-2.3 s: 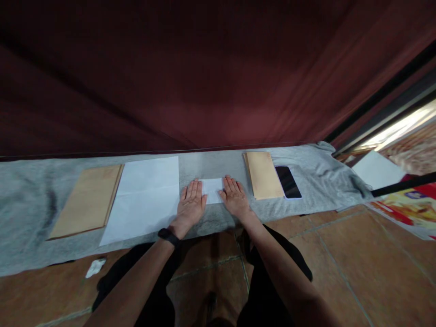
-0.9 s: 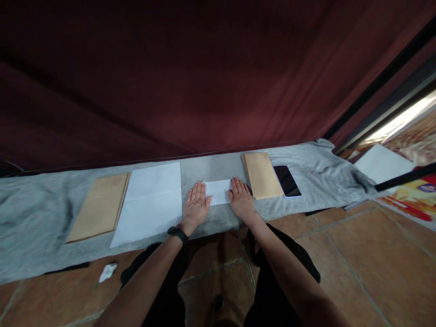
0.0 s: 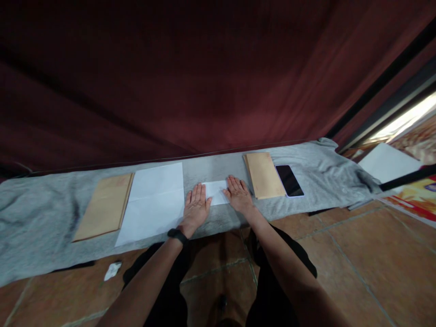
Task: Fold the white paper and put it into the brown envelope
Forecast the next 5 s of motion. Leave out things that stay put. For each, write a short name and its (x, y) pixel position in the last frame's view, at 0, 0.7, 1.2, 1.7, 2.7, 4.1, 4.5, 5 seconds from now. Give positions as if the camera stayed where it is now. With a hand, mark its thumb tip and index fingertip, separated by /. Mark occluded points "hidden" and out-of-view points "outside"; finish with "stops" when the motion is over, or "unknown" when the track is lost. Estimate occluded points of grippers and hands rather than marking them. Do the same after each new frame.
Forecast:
left hand: (209, 199)/(203, 186) (208, 200)/(203, 186) (233, 195)/(237, 188) (227, 189)/(230, 178) (210, 207)/(209, 194) (200, 199)/(201, 187) (200, 199)/(200, 184) (229, 206)/(222, 191)
right hand: (225, 192)/(228, 179) (224, 210)/(225, 195) (225, 216)/(226, 202) (225, 217)/(223, 203) (231, 205)/(232, 191) (235, 196)/(233, 191) (226, 200)/(223, 190) (224, 207)/(220, 194)

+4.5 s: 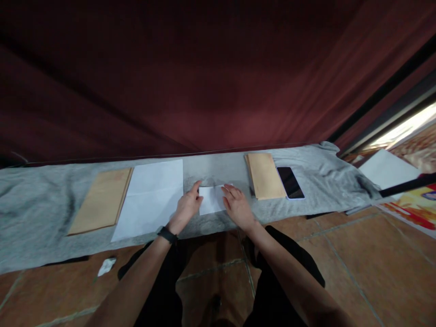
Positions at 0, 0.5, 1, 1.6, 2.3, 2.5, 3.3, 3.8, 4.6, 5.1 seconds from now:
left hand: (200, 197)/(200, 182) (229, 206)/(222, 190) (213, 206)/(207, 192) (209, 207)/(207, 194) (209, 211)/(203, 195) (223, 216)/(219, 199) (218, 224)/(214, 207) (218, 221)/(217, 204) (218, 206)/(212, 191) (208, 206)/(202, 192)
right hand: (225, 199)/(223, 189) (223, 206)/(220, 193) (229, 200)/(230, 187) (214, 205)/(213, 193) (228, 200)/(230, 186) (227, 200)/(230, 186) (229, 201)/(230, 187) (221, 211)/(219, 197) (229, 203)/(231, 189) (233, 198)/(235, 189)

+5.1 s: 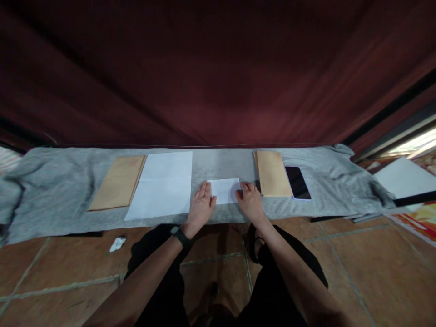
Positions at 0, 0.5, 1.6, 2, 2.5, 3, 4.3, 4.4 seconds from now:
folded white paper: (223, 191) (223, 192) (218, 192) (216, 191) stops
right hand: (238, 192)/(241, 184) (238, 192)/(240, 183) (223, 199)/(217, 193) (218, 196)/(212, 189) (217, 199)/(214, 187) (222, 197)/(222, 184) (225, 195)/(229, 182) (225, 193)/(227, 181)

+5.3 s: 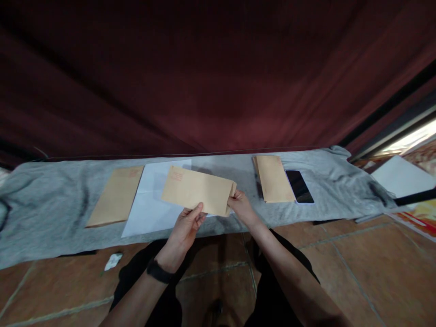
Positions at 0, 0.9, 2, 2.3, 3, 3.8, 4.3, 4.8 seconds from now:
brown envelope: (199, 191) (205, 204) (214, 221) (192, 207) (166, 194) stops
left hand: (205, 205)/(200, 207) (201, 220)/(206, 190) (203, 231)/(222, 213) (187, 221)/(198, 193) (167, 207)/(170, 183) (227, 220)/(226, 199) (225, 217)/(218, 197) (224, 216)/(219, 198)
right hand: (219, 198)/(219, 197) (226, 198)/(223, 196) (211, 215)/(207, 208) unknown

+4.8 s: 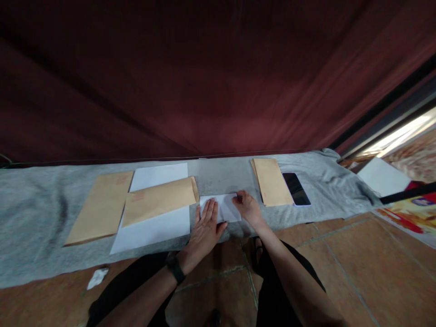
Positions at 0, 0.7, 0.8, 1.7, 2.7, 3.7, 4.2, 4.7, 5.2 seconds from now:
folded white paper: (221, 208) (228, 195) (228, 194) (231, 207) (226, 208) (220, 211) (228, 207) (229, 206) (229, 202)
left hand: (225, 223)/(218, 204) (214, 200)/(214, 201) (216, 198)/(215, 200) (216, 204)/(216, 190) (220, 220)/(215, 202) (223, 222)/(216, 203) (184, 211)/(176, 180) stops
right hand: (235, 199)/(235, 197) (249, 195)/(247, 188) (248, 196)/(246, 188) (222, 216)/(223, 200) (240, 210)/(243, 195) (240, 205)/(239, 204) (242, 204)/(241, 205) (241, 203)/(240, 203) (241, 200)/(240, 199)

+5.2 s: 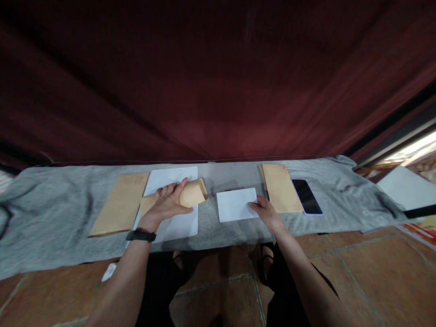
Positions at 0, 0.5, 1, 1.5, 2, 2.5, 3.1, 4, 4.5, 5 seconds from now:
folded white paper: (237, 204) (241, 190) (238, 198) (237, 198) (238, 202) (240, 196) (242, 198) hidden hidden hidden
brown envelope: (174, 199) (191, 198) (192, 199) (197, 199) (207, 201) (214, 201) stops
left hand: (191, 210)/(186, 180) (204, 213)/(202, 179) (205, 211)/(204, 179) (208, 213)/(209, 181) (218, 217)/(220, 184) (223, 218)/(225, 185) (225, 216)/(228, 185) stops
right hand: (249, 204)/(248, 204) (253, 193)/(252, 192) (252, 199)/(250, 201) (249, 200)/(247, 202) (240, 202)/(237, 206) (238, 203)/(236, 212) (240, 203)/(238, 206) (241, 202)/(239, 205) (243, 202)/(243, 205) (243, 203)/(244, 199)

